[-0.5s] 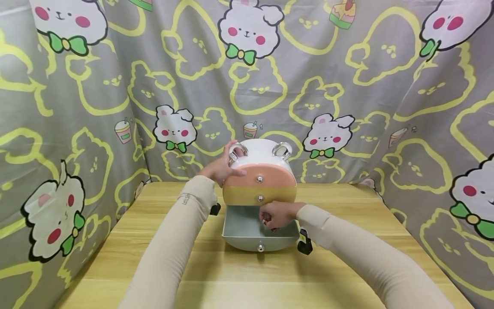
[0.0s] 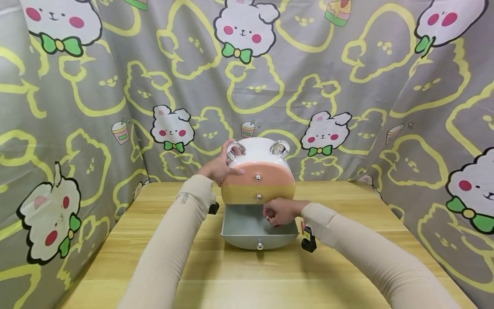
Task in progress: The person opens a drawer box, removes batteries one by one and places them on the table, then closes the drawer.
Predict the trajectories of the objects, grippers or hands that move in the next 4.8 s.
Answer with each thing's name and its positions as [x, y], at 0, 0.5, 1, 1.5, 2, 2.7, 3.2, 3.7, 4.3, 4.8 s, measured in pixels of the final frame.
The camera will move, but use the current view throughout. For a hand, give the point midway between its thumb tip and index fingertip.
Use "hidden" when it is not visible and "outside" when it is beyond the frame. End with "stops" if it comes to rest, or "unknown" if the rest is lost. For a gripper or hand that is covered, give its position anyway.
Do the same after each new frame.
red battery: [269, 214] [275, 211] [280, 209] [288, 208] [295, 206] [304, 207] [312, 209] [322, 212] [331, 215] [341, 222]
right hand: [269, 223] [274, 220] [279, 218] [288, 215] [294, 213] [302, 214] [311, 216] [321, 219] [331, 223] [340, 230]

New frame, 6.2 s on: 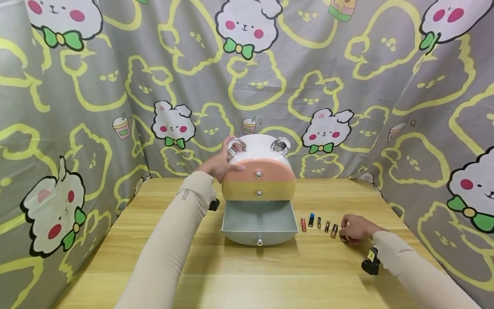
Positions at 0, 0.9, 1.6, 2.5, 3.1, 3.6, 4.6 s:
pale gray-green drawer with silver knob: [259, 229] [259, 229] [259, 229] [258, 230] [259, 221] [258, 215] hidden
right hand: [344, 233] [320, 226] [282, 244] [254, 244] [255, 232] [255, 224] unknown

